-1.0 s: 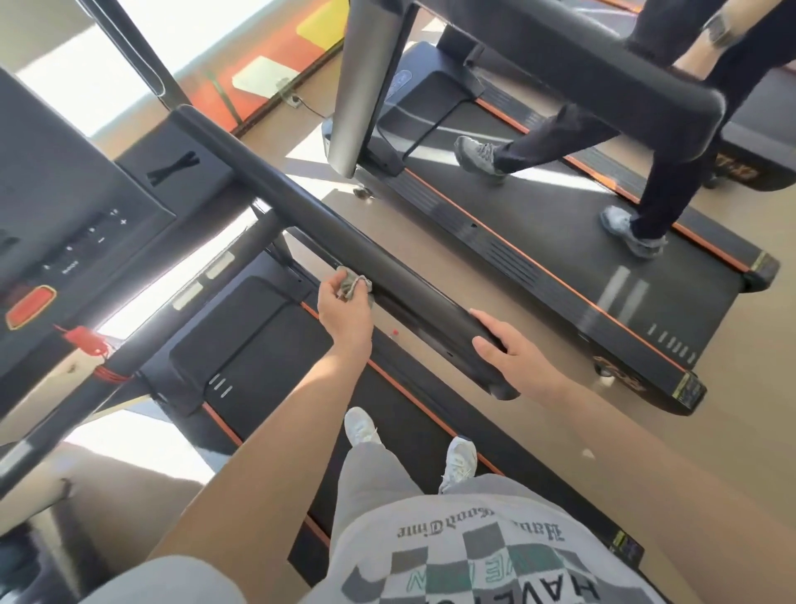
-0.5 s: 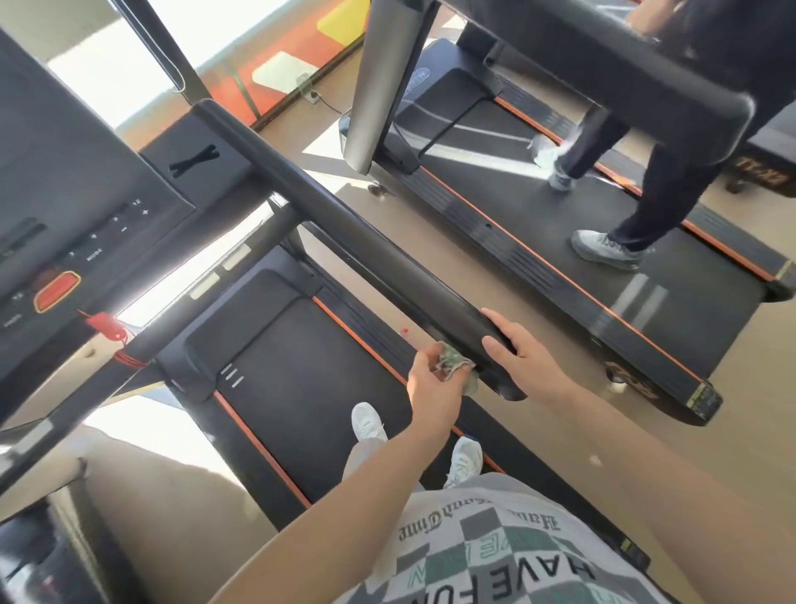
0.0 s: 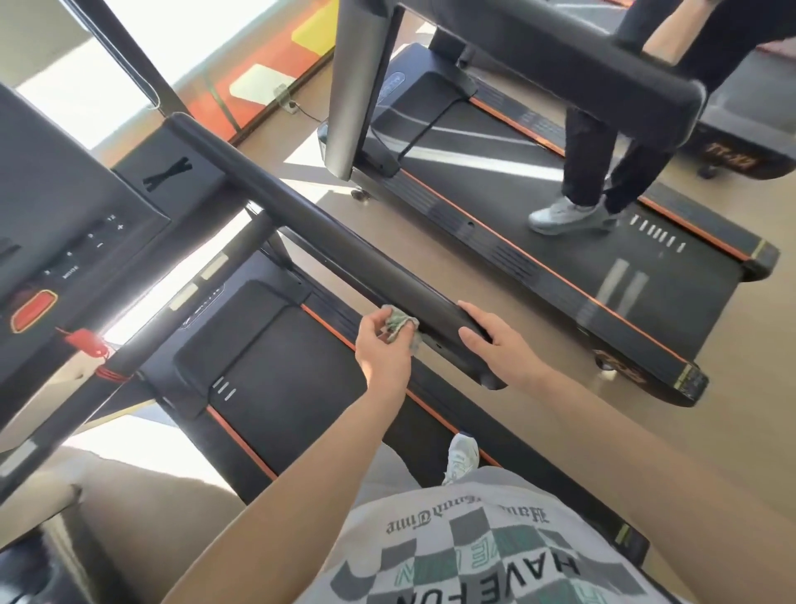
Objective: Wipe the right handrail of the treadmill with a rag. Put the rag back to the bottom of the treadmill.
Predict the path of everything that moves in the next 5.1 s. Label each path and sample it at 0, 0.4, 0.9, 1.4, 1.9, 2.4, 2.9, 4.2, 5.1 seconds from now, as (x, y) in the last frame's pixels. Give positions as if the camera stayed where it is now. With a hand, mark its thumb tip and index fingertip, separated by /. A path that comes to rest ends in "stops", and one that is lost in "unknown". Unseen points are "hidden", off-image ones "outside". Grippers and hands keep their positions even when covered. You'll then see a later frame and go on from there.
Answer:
green striped rag: (398, 325) (402, 331) (369, 289) (462, 389) (516, 597) outside outside outside outside
left hand: (409, 321)/(390, 309) (412, 324)/(396, 315) (381, 302)/(371, 277) (450, 382)/(465, 377) (539, 581)/(540, 595) outside outside outside outside
right hand: (464, 330)/(461, 303) (459, 325)/(459, 306) (460, 328)/(471, 313) (457, 422)/(475, 382) (520, 598)/(529, 596) outside outside outside outside

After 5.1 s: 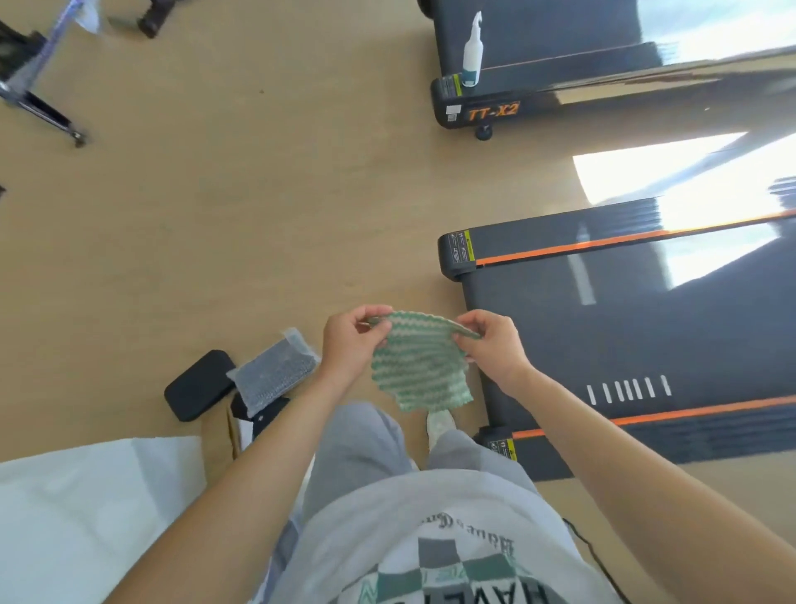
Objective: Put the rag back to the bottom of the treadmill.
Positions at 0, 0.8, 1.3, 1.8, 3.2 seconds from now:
green striped rag: (420, 360) (394, 67) (458, 8) (471, 7) (480, 8)
left hand: (387, 324)/(391, 314) (369, 47)/(381, 35) outside outside (457, 14)/(461, 13)
right hand: (456, 338)/(455, 333) (435, 65)/(434, 63) (495, 8)/outside (502, 8)/outside (473, 19)/(471, 19)

